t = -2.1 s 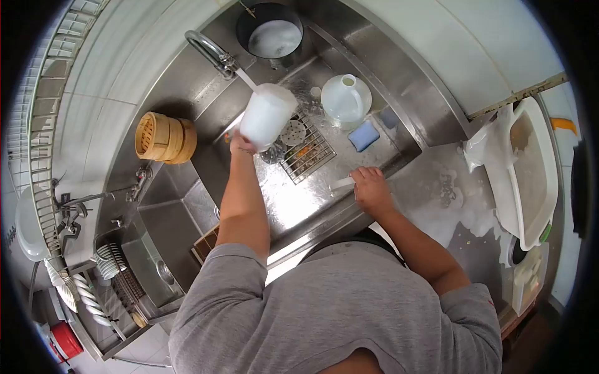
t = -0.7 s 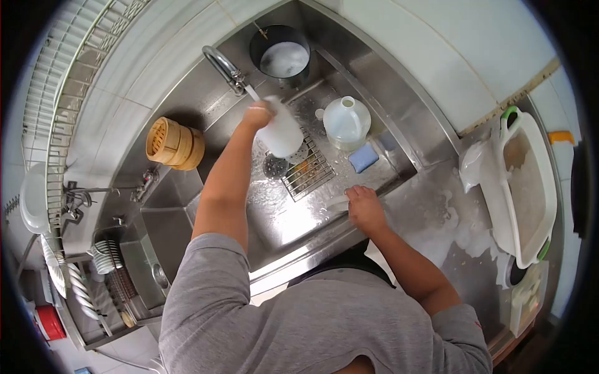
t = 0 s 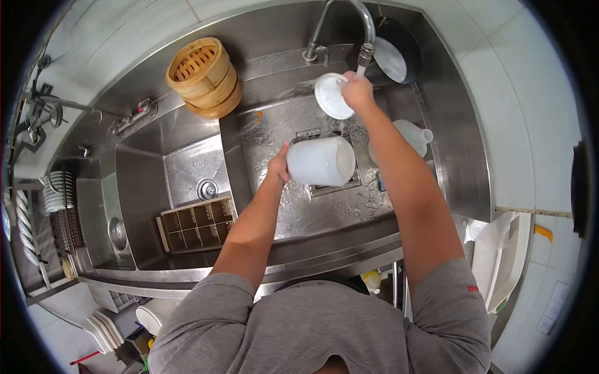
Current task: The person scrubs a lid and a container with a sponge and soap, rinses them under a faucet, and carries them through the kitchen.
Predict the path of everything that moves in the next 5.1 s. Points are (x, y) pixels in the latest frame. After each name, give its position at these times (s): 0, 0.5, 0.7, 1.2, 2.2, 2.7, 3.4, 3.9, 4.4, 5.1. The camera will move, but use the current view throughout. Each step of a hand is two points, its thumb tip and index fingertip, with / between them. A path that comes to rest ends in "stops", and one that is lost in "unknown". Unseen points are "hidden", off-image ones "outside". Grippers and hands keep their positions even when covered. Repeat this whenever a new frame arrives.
translucent white plastic container: (320, 162) (325, 116) (336, 114) (358, 140) (353, 113) (335, 167) (295, 194) (288, 189) (192, 246) outside
round white plastic lid: (334, 95) (347, 90) (355, 85) (327, 83) (324, 76) (320, 63) (327, 43) (333, 146) (229, 227) outside
left hand: (284, 139)/(292, 147) (334, 134)/(339, 119) (340, 121)/(343, 113) (342, 105)/(336, 108) (356, 111)/(358, 106) (304, 130)/(309, 143) (271, 200)/(285, 194) (257, 206)/(267, 197) (179, 267)/(186, 256) outside
right hand: (342, 78)/(344, 74) (358, 80)/(357, 71) (366, 80)/(363, 72) (333, 71)/(335, 70) (330, 67)/(333, 64) (335, 50)/(326, 50) (337, 36)/(333, 33) (338, 139)/(336, 135) (235, 225)/(223, 210) outside

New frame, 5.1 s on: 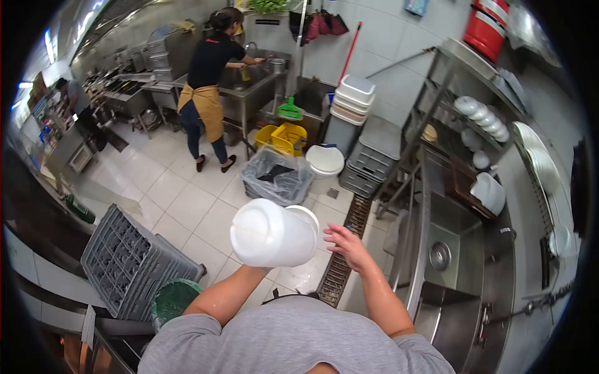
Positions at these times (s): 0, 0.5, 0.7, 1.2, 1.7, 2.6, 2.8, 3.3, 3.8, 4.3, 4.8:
translucent white plastic container: (271, 234) (198, 235) (193, 256) (162, 196) (128, 180) (84, 148) (76, 156) (64, 145) (49, 178) (38, 166) (29, 181)
round white plastic lid: (306, 227) (181, 242) (182, 271) (146, 206) (115, 180) (77, 149) (70, 157) (61, 144) (48, 178) (36, 166) (27, 183)
left hand: (276, 224)/(293, 219) (179, 246)/(187, 244) (181, 270)/(187, 265) (142, 209)/(145, 211) (113, 182)/(112, 185) (78, 150)/(76, 150) (71, 157)/(69, 158) (61, 146)/(60, 147) (50, 176)/(49, 178) (37, 166)/(36, 167) (28, 182)/(27, 183)
right hand: (335, 232)/(330, 223) (331, 206)/(333, 205) (260, 156)/(260, 157) (252, 176)/(256, 177) (175, 150)/(176, 150) (148, 138)/(150, 138) (103, 129)/(104, 129) (109, 137)/(111, 137) (59, 150)/(60, 150) (53, 151)/(54, 151) (32, 162)/(32, 164)

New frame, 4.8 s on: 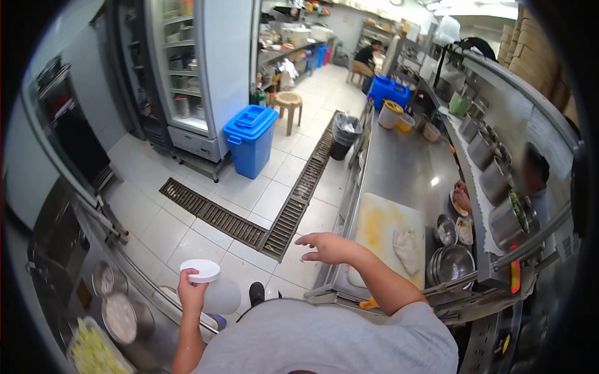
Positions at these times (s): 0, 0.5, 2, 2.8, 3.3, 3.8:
translucent white plastic container: (217, 295) (233, 166) (283, 71) (301, 67) (309, 66) (312, 59)
round white plastic lid: (199, 270) (245, 158) (289, 72) hidden hidden hidden
left hand: (209, 277)/(199, 269) (240, 162)/(243, 157) (291, 73)/(290, 72) (304, 71)/(303, 71) (310, 63)/(310, 64) (313, 58)/(311, 59)
right hand: (306, 257)/(302, 243) (333, 196)/(338, 195) (332, 77)/(333, 78) (348, 73)/(349, 74) (350, 82)/(351, 84) (352, 63)/(352, 64)

